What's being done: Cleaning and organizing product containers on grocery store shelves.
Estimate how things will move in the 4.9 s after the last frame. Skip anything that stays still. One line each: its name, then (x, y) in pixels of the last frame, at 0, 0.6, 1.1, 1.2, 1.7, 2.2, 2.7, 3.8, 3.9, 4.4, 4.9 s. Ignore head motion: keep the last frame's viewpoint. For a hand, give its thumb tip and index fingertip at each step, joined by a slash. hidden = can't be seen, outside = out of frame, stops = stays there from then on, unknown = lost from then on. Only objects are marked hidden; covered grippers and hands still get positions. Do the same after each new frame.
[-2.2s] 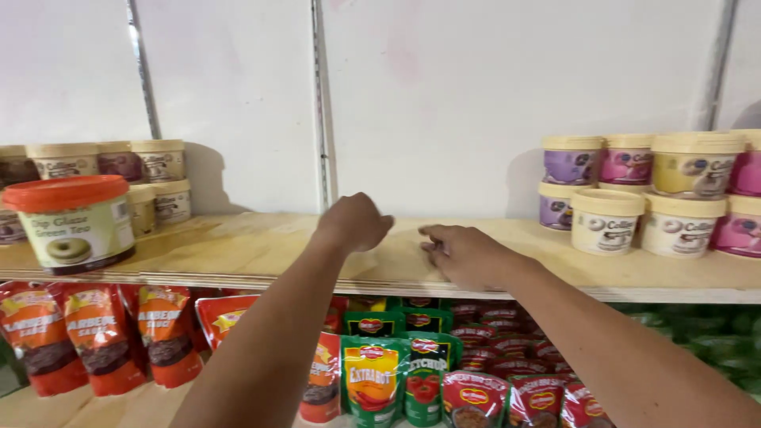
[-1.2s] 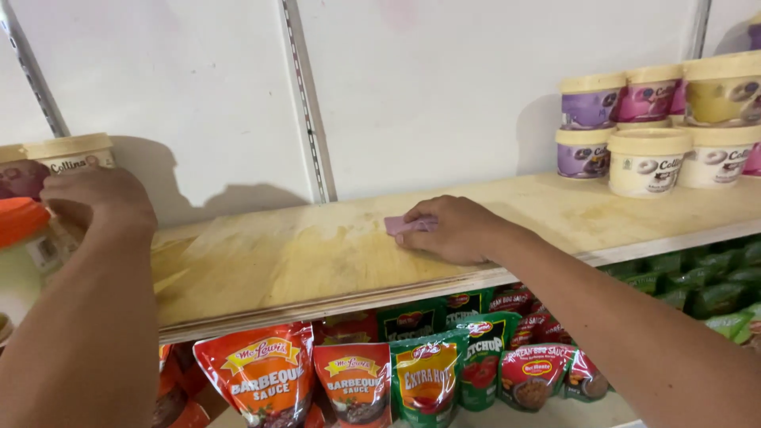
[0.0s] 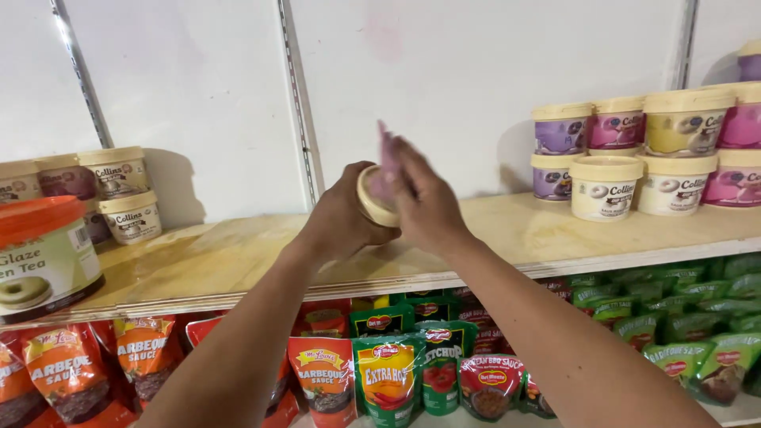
purple cleaning cloth: (388, 166) (516, 227) (516, 290) (503, 295) (500, 201) (560, 186) hidden hidden hidden outside outside
yellow Collins glaze tub: (377, 197) (465, 190) (512, 211) (501, 208) (492, 221) (492, 232) (497, 209) (497, 209) (497, 209) hidden hidden
left hand: (400, 235)/(381, 175) (458, 189)/(446, 167) (485, 188)/(490, 187) (493, 190)/(475, 191) (442, 167)/(437, 154) (514, 182)/(495, 194) (520, 187)/(474, 154) (496, 300)/(499, 250) (495, 332)/(500, 287) outside outside
right hand: (408, 161)/(401, 139) (518, 111)/(453, 113) (555, 111)/(525, 120) (510, 130)/(464, 153) (502, 213)/(513, 162) (460, 241)/(499, 183) (462, 232)/(462, 183) (505, 310)/(526, 245) (500, 339)/(515, 280) outside outside

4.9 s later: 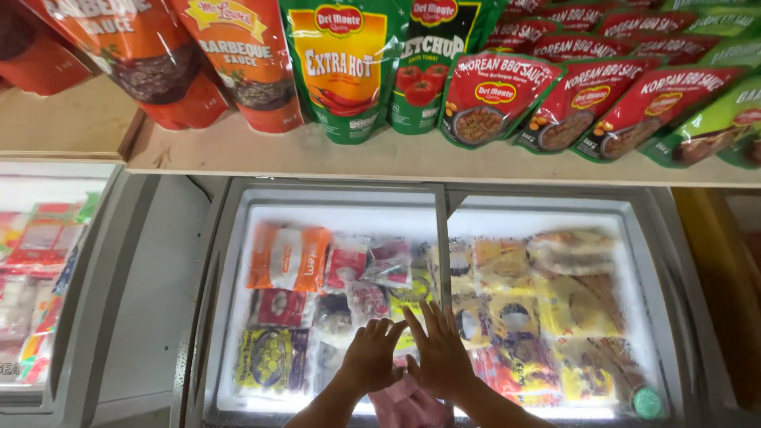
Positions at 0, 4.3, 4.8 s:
purple cleaning cloth: (408, 402) hidden outside
left hand: (402, 366)/(404, 321) outside outside
right hand: (407, 358)/(406, 309) outside outside

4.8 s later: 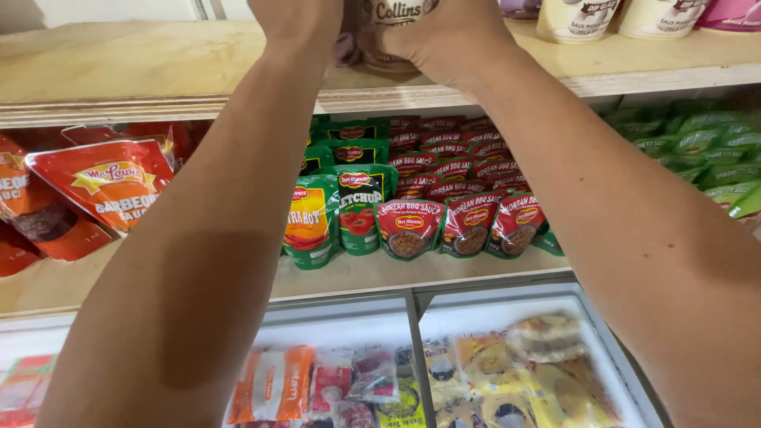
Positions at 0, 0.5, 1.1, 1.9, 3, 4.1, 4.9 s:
purple cleaning cloth: (347, 45) (445, 11) (487, 52) (495, 44) (518, 20) (247, 73) (228, 59)
yellow Collins glaze tub: (396, 26) outside outside outside outside stops
left hand: (340, 25)/(332, 35) outside (500, 52)/(454, 35) (652, 39)/(555, 34) outside outside outside
right hand: (378, 49)/(391, 28) outside outside outside (554, 5)/outside (168, 84)/(210, 63) (145, 71)/(195, 51)

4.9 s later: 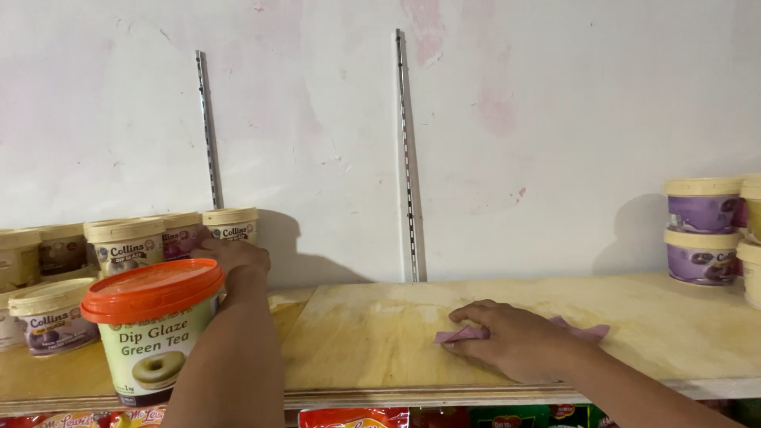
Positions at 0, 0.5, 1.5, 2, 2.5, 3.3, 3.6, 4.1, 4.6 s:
purple cleaning cloth: (505, 333) (504, 335) (605, 235) (565, 258) (578, 288) (524, 284) (525, 326) (547, 350) (564, 373)
small yellow Collins glaze tub: (231, 231) (252, 217) (549, 282) (577, 321) (604, 330) (601, 318) (600, 330) (610, 318) (686, 328)
small white Collins glaze tub: hidden (255, 268) (392, 292) stops
left hand: (254, 254)/(219, 251) (282, 247)/(216, 224) (516, 313)/(515, 250) (611, 375)/(553, 344) (623, 340)/(532, 238) (526, 264)/(511, 282) (489, 261)/(491, 267) (509, 268)/(495, 272) (539, 283)/(534, 293)
right hand: (449, 347)/(457, 317) (450, 351)/(458, 320) (613, 221)/(561, 222) (554, 274)/(535, 243) (633, 263)/(604, 193) (556, 290)/(568, 277) (563, 279)/(564, 278) (575, 279)/(559, 251) (610, 293)/(599, 263)

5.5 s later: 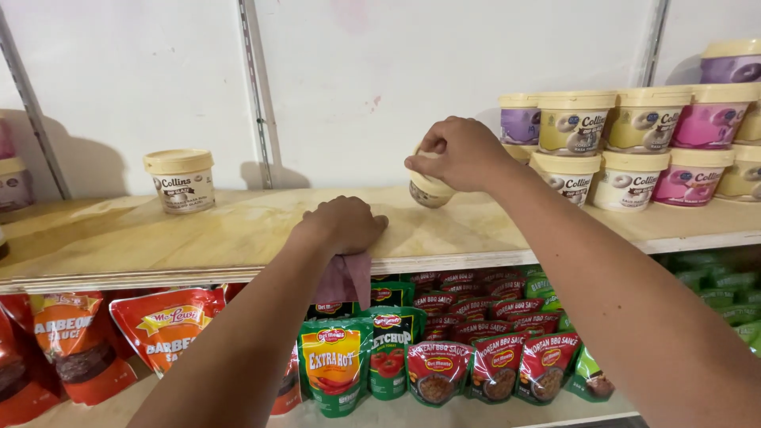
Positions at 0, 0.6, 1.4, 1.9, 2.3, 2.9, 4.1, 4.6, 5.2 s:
purple cleaning cloth: (346, 276) (351, 278) (345, 277) (347, 278) (355, 275) (292, 161) (380, 74) (397, 138) (415, 208)
small yellow Collins glaze tub: (433, 181) (454, 172) (470, 166) (468, 163) (476, 164) stops
small white Collins glaze tub: (181, 181) (181, 181) (181, 181) (181, 181) (181, 181) (181, 181) (311, 119) (379, 157) (426, 175)
left hand: (383, 220)/(364, 226) (353, 228)/(350, 227) (375, 208)/(357, 216) (376, 209)/(357, 217) (375, 202)/(359, 211) (238, 170)/(139, 112) (302, 109)/(331, 102) (390, 146)/(386, 155) (417, 204)/(417, 186)
right hand: (410, 167)/(434, 162) (472, 173)/(467, 150) (484, 165)/(478, 146) (480, 161)/(475, 146) (440, 167)/(437, 126) (305, 146)/(284, 137) (357, 97)/(332, 89) (405, 114)/(395, 106) (411, 172)/(446, 155)

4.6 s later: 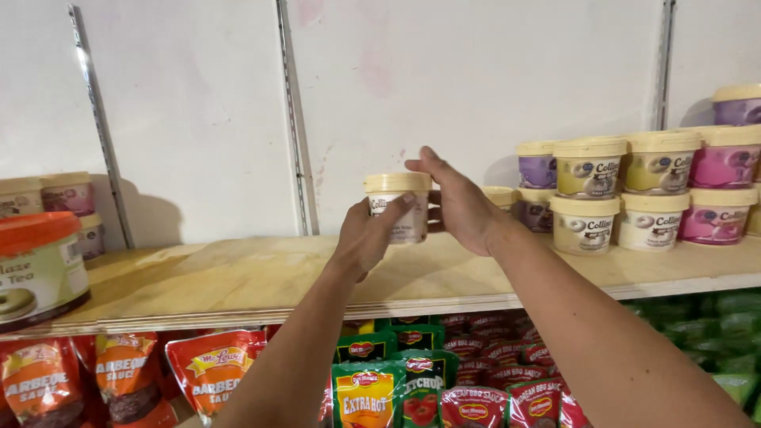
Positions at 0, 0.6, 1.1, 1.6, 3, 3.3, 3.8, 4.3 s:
purple cleaning cloth: (415, 191) (433, 253) (439, 254) (439, 254) (442, 253) (447, 243) (351, 261) (291, 248)
small white Collins glaze tub: (398, 208) (443, 222) (493, 167) (490, 167) (489, 166) (481, 165) stops
left hand: (408, 198)/(405, 205) (434, 250)/(435, 232) (445, 263)/(432, 252) (447, 263)/(431, 251) (446, 261)/(432, 250) (439, 244)/(432, 252) (288, 245)/(273, 239) (64, 246)/outside
right hand: (421, 171)/(413, 162) (429, 220)/(461, 203) (490, 169)/(517, 145) (487, 163)/(500, 143) (506, 157)/(497, 143) (458, 165)/(463, 135) (369, 259)/(361, 251) (291, 254)/(290, 255)

